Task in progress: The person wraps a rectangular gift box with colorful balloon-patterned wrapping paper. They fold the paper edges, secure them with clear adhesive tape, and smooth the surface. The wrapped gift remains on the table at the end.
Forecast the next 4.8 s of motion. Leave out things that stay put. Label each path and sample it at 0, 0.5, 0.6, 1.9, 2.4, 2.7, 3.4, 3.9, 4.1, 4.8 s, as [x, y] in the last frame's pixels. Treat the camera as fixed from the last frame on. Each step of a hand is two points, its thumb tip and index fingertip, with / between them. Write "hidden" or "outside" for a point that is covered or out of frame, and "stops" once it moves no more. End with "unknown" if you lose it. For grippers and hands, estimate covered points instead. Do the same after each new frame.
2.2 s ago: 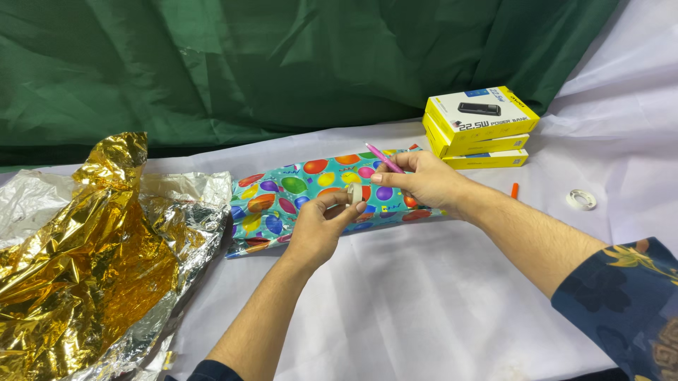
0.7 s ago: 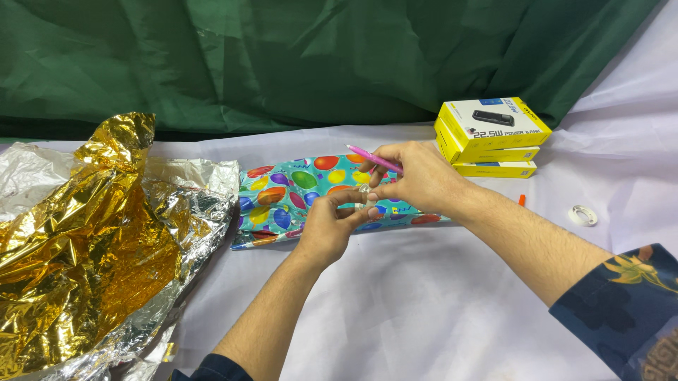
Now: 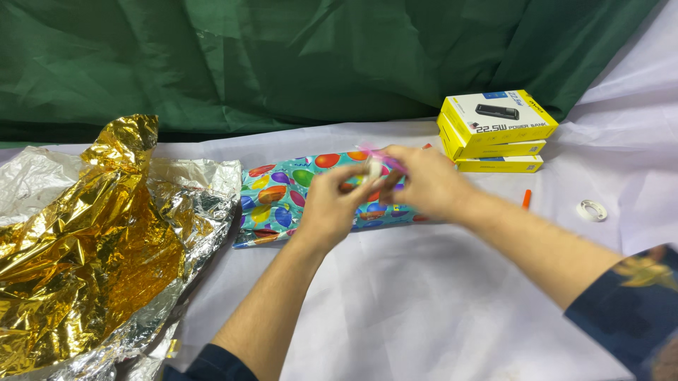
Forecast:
pink pen: [392, 163] [423, 132] [422, 134] [410, 147] [406, 158] [401, 168] [404, 151] [405, 154] [403, 155] [436, 126]
clear tape roll: [374, 170] [385, 165] [387, 167] [386, 184] [385, 187] [385, 186] [383, 191] [383, 187] [384, 189] [384, 165]
left hand: [382, 184]/[379, 171] [391, 183]/[386, 173] [394, 184]/[389, 171] [395, 196]/[387, 188] [396, 198]/[386, 189] [397, 197]/[387, 189] [394, 203]/[384, 194] [396, 197]/[384, 194] [396, 200]/[384, 196] [399, 181]/[387, 169]
right hand: [385, 198]/[375, 165] [399, 156]/[402, 108] [395, 161]/[397, 112] [391, 172]/[401, 167] [393, 175]/[383, 142] [390, 177]/[380, 140] [390, 183]/[392, 166] [389, 181]/[390, 165] [388, 178]/[378, 140] [408, 149]/[406, 135]

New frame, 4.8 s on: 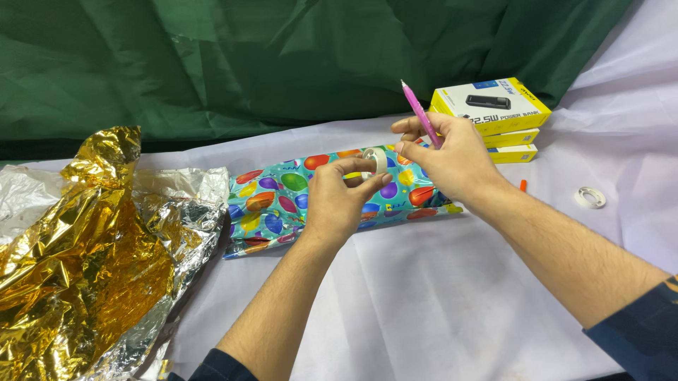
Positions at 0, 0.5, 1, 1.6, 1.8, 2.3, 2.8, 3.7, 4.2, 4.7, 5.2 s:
pink pen: [425, 121] [401, 148] [403, 145] [399, 154] [396, 157] [403, 149] [406, 139] [402, 140] [436, 152] [407, 145] [409, 143]
clear tape roll: [374, 163] [373, 174] [373, 182] [378, 191] [379, 191] [376, 177] [373, 167] [376, 167] [376, 170] [370, 177] [378, 176]
left hand: [390, 179]/[378, 167] [395, 186]/[382, 176] [395, 197]/[381, 188] [397, 202]/[384, 192] [395, 199]/[386, 192] [395, 183]/[380, 180] [388, 186]/[379, 174] [391, 181]/[380, 173] [396, 183]/[360, 162] [390, 186]/[358, 161] [391, 195]/[373, 155]
right hand: [397, 146]/[395, 131] [383, 174]/[379, 144] [386, 174]/[388, 155] [389, 181]/[389, 164] [388, 177]/[390, 160] [385, 163]/[391, 129] [385, 162]/[390, 121] [392, 159]/[391, 127] [400, 142]/[406, 156] [392, 172]/[389, 144] [388, 170]/[391, 144]

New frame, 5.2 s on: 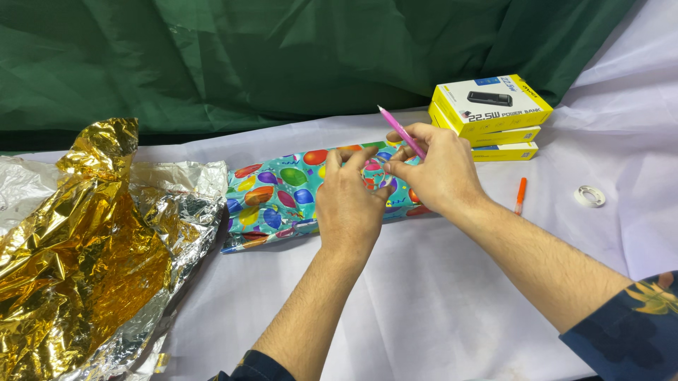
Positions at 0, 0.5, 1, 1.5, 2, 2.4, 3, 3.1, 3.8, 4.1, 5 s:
pink pen: [409, 140] [410, 134] [413, 139] [409, 130] [408, 131] [407, 131] [416, 123] [415, 124] [407, 133] [410, 128] [413, 134]
clear tape roll: [377, 173] [379, 172] [379, 172] [373, 160] [373, 166] [374, 166] [371, 165] [372, 167] [377, 182] stops
left hand: [390, 192]/[373, 152] [392, 189]/[374, 152] [399, 176]/[370, 153] [391, 176]/[373, 138] [393, 183]/[376, 143] [392, 180]/[377, 147] [360, 139]/[382, 169] [360, 142]/[382, 166] [378, 152]/[390, 174] stops
right hand: [388, 167]/[391, 141] [389, 164]/[389, 136] [394, 158]/[390, 134] [387, 160]/[386, 111] [386, 159]/[382, 110] [388, 158]/[381, 104] [390, 153]/[388, 125] [389, 157]/[389, 128] [393, 165]/[389, 142] [389, 163]/[396, 125] [396, 176]/[393, 143]

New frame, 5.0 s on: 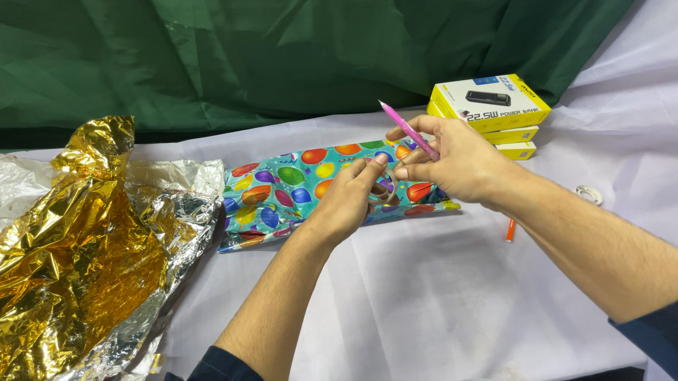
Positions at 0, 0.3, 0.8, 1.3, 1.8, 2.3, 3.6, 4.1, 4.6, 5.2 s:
pink pen: [414, 135] [402, 145] [416, 139] [411, 143] [437, 128] [415, 151] [399, 176] [395, 184] [376, 186] [430, 170]
clear tape roll: [381, 187] [379, 187] [381, 185] [382, 189] [394, 200] [362, 196] [366, 196] [366, 196] [388, 193] [383, 202]
left hand: [382, 154]/[390, 175] [379, 152]/[393, 173] [379, 152]/[383, 175] [390, 162]/[386, 195] [408, 200]/[393, 162] [385, 197]/[379, 161] [394, 196]/[375, 162] [394, 195]/[377, 162] [414, 187]/[406, 155] [398, 221]/[371, 138]
right hand: [397, 177]/[394, 144] [394, 169]/[389, 131] [395, 172]/[405, 132] [406, 165]/[404, 129] [427, 152]/[431, 115] [416, 152]/[414, 162] [400, 179]/[403, 173] [397, 184]/[397, 184] [404, 191]/[398, 191] [408, 150]/[399, 177]

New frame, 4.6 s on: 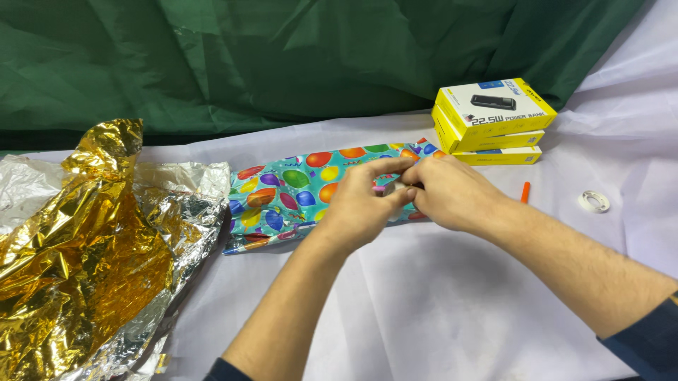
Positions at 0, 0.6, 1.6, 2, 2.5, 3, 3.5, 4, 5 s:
pink pen: [382, 189] [437, 174] [427, 158] [424, 153] [427, 158] [425, 157] [389, 172] [404, 180] [410, 183]
clear tape roll: [394, 197] [391, 206] [404, 204] [397, 210] [390, 204] [368, 188] [363, 186] [379, 203] [335, 263]
left hand: [420, 191]/[413, 159] [404, 225]/[378, 142] [398, 170]/[381, 164] [409, 179]/[380, 168] [412, 178]/[411, 167] [389, 173]/[374, 143] [382, 187]/[366, 147] [403, 192]/[379, 135] [348, 274]/[340, 239]
right hand: [411, 195]/[404, 194] [415, 154]/[406, 181] [402, 151]/[391, 159] [410, 144]/[402, 153] [410, 142]/[406, 149] [419, 137]/[412, 160] [389, 173]/[391, 168] [402, 178]/[404, 179] [377, 169]/[378, 187]

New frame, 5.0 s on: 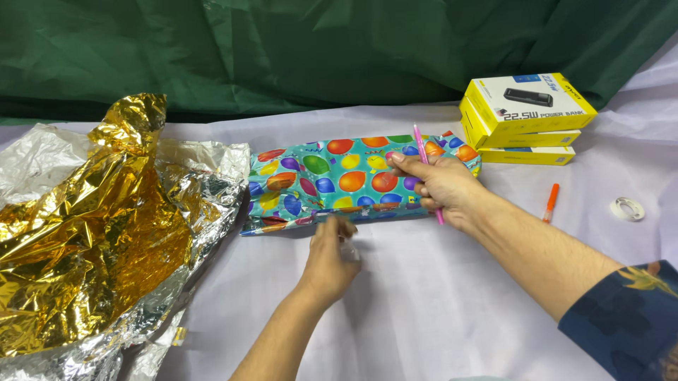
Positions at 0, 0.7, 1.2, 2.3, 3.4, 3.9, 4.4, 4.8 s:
pink pen: [428, 173] [402, 194] [390, 184] [428, 176] [460, 221] [464, 224] [463, 218] [452, 223]
clear tape roll: [349, 252] [329, 261] stops
box in balloon-patterned wrapping paper: [358, 180] [357, 184] [356, 178] [371, 149] [411, 176] [419, 173] [403, 185] [405, 191]
left hand: [358, 261]/[352, 226] [331, 202]/[333, 214] [292, 204]/[302, 211] [377, 223]/[370, 201] [420, 264]/[393, 195] [384, 251]/[404, 201] [419, 258]/[430, 240] [441, 290]/[442, 271]
right hand: [394, 157]/[394, 175] [372, 186]/[374, 192] [362, 197]/[370, 160] [405, 190]/[457, 162] [434, 237]/[491, 193] [445, 235]/[492, 197] [449, 224]/[481, 192] [434, 230]/[476, 188]

